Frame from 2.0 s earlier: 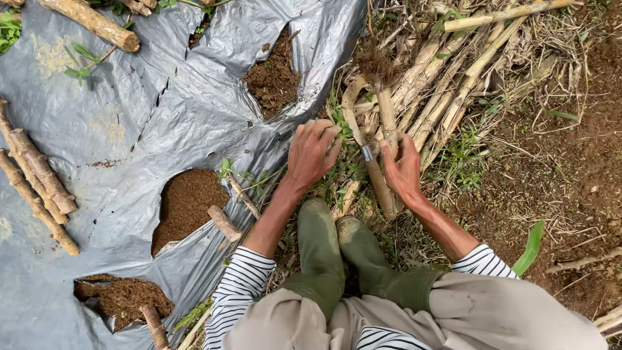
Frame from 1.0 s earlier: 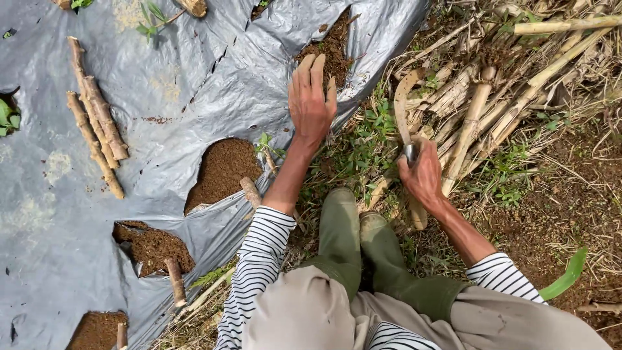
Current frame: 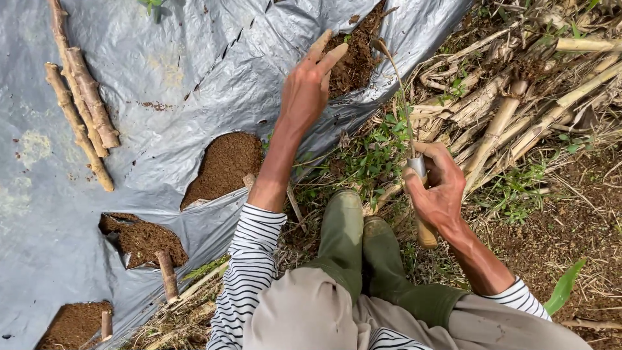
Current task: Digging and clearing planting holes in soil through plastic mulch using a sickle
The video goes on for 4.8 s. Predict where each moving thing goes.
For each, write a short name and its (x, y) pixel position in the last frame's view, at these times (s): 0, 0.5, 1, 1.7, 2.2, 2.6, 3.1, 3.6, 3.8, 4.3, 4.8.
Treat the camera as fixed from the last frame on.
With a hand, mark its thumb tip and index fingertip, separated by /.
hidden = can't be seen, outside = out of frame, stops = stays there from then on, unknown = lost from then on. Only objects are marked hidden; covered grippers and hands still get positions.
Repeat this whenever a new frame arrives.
sickle with wooden handle: (413, 148) (408, 118) (406, 103) (449, 112) (471, 113) (464, 113) (472, 120) (480, 121) (478, 116) (458, 118) (445, 120)
left hand: (319, 69)/(343, 42) (330, 92)/(335, 91) (315, 70)/(320, 67) (340, 57)/(338, 53) (349, 42)/(347, 45) (380, 6)/(381, 22) (363, 72)/(383, 65) (397, 128)/(404, 125) (376, 93)/(391, 76) (327, 61)/(339, 48) (347, 45)/(348, 57)
right hand: (412, 168)/(414, 147) (409, 141)/(413, 117) (403, 131)/(410, 105) (449, 138)/(454, 112) (465, 136)/(468, 114) (460, 136)/(460, 114) (466, 141)/(468, 119) (462, 147)/(478, 123) (462, 141)/(470, 121) (447, 141)/(452, 123) (435, 144)/(441, 126)

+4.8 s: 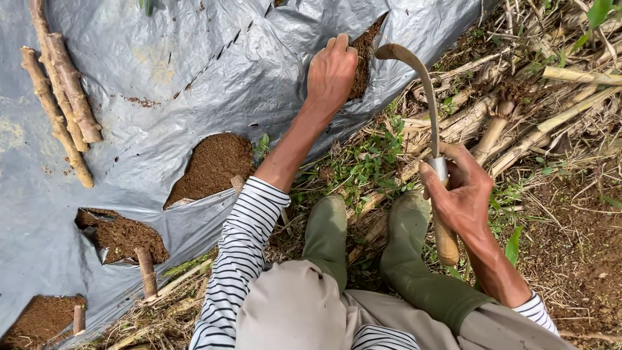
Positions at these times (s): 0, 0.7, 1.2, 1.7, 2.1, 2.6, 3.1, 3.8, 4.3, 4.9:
sickle with wooden handle: (435, 146) (415, 128) (419, 137) (435, 138) (443, 137) (450, 129) (410, 122) (385, 120) (411, 114) (424, 116)
left hand: (344, 54)/(345, 66) (330, 78)/(330, 81) (348, 103)/(350, 97) (350, 102)/(339, 79) (334, 72)/(339, 64) (331, 76)/(333, 67) (341, 83)/(338, 80) (318, 109)/(302, 92) (322, 99)/(302, 88) (308, 98)/(300, 94)
right hand: (424, 166)/(431, 148) (410, 146)/(407, 140) (408, 153)/(411, 136) (424, 154)/(423, 144) (432, 154)/(431, 138) (438, 149)/(435, 135) (402, 135)/(400, 129) (381, 133)/(389, 135) (408, 135)/(416, 133) (418, 137)/(424, 142)

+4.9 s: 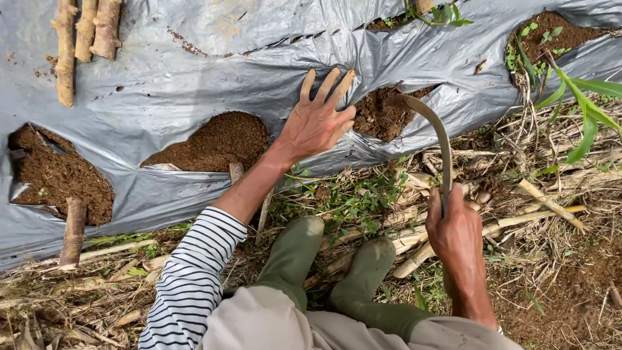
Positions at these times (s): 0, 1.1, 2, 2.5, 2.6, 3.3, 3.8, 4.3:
sickle with wooden handle: (447, 180) (412, 167) (453, 178) (439, 182) (429, 179) (407, 166) (418, 181) (441, 185)
left hand: (354, 119)/(347, 111) (355, 123)/(345, 108) (366, 88)/(357, 101) (361, 98)/(349, 103) (362, 99)/(350, 105) (362, 101)/(354, 114) (368, 115)/(368, 109) (400, 134)/(402, 127)
right hand: (436, 196)/(436, 202) (403, 173)/(404, 175) (439, 197)/(440, 177) (428, 197)/(428, 180) (419, 193)/(417, 179) (403, 174)/(400, 171) (409, 191)/(411, 190) (432, 194)/(433, 188)

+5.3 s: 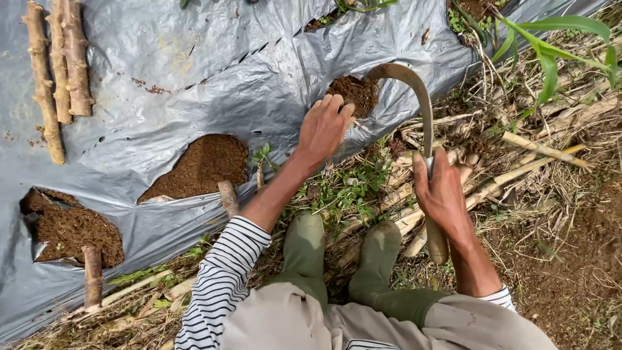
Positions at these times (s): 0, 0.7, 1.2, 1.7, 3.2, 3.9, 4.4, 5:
sickle with wooden handle: (429, 149) (394, 157) (405, 171) (399, 152) (400, 155) (414, 155) (431, 156) (416, 165)
left hand: (351, 120)/(348, 110) (333, 107)/(332, 99) (323, 117)/(326, 106) (330, 103)/(337, 94) (326, 97)/(333, 100) (336, 98)/(338, 90) (352, 89)/(359, 83) (337, 85)/(339, 73)
right hand: (415, 161)/(419, 162) (384, 165)/(385, 165) (395, 181)/(403, 181) (392, 157)/(399, 160) (389, 165)/(389, 166) (401, 164)/(400, 164) (411, 167)/(410, 175) (400, 177)/(400, 173)

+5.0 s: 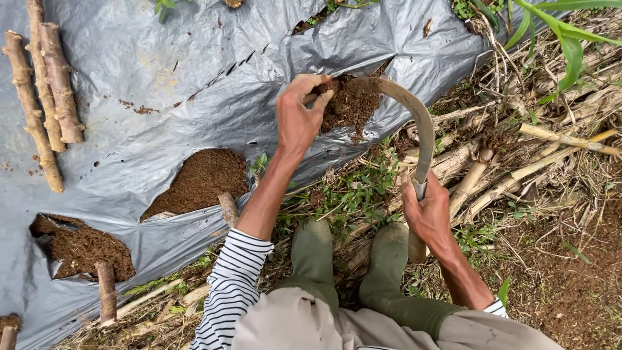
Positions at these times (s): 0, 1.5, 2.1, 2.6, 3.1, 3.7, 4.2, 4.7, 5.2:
sickle with wooden handle: (423, 170) (416, 170) (426, 169) (426, 170) (460, 165) (434, 169) (407, 146) (417, 151) (406, 161)
left hand: (331, 93)/(331, 80) (340, 114)/(336, 103) (348, 96)/(344, 91) (349, 118)/(335, 87) (391, 146)/(411, 129) (338, 96)/(337, 88) (334, 99)/(339, 85) (333, 106)/(338, 91) (339, 109)/(340, 93)
right hand: (406, 183)/(406, 179) (404, 182)/(408, 181) (412, 178)/(417, 181) (413, 179)/(418, 181) (440, 175)/(448, 174) (424, 183)/(428, 174) (399, 160)/(402, 153) (409, 168)/(410, 167) (397, 176)/(401, 173)

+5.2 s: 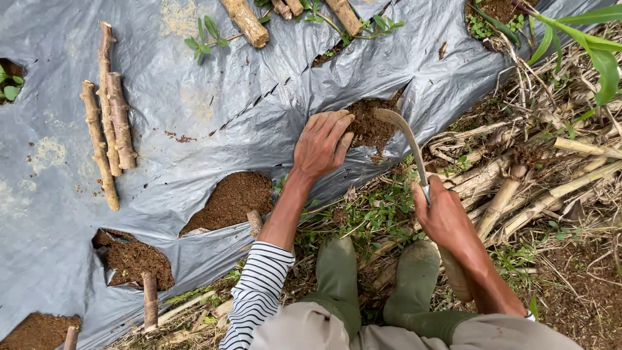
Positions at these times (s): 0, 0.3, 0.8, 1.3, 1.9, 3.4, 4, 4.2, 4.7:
sickle with wooden handle: (424, 180) (434, 187) (455, 184) (451, 182) (469, 180) (427, 163) (422, 161) (434, 173) (430, 182)
left hand: (354, 132)/(355, 117) (357, 134)/(355, 115) (373, 129)/(369, 126) (367, 106)/(363, 110) (385, 138)/(402, 128) (351, 157)/(358, 136) (365, 163)/(355, 135) (365, 162)/(348, 136) (359, 164)/(351, 142)
right hand: (415, 195)/(420, 192) (423, 201)/(430, 192) (439, 192)/(443, 199) (439, 190)/(444, 196) (456, 188)/(461, 192) (418, 173)/(427, 175) (410, 173)/(416, 178) (420, 183)/(426, 190) (424, 190)/(434, 194)

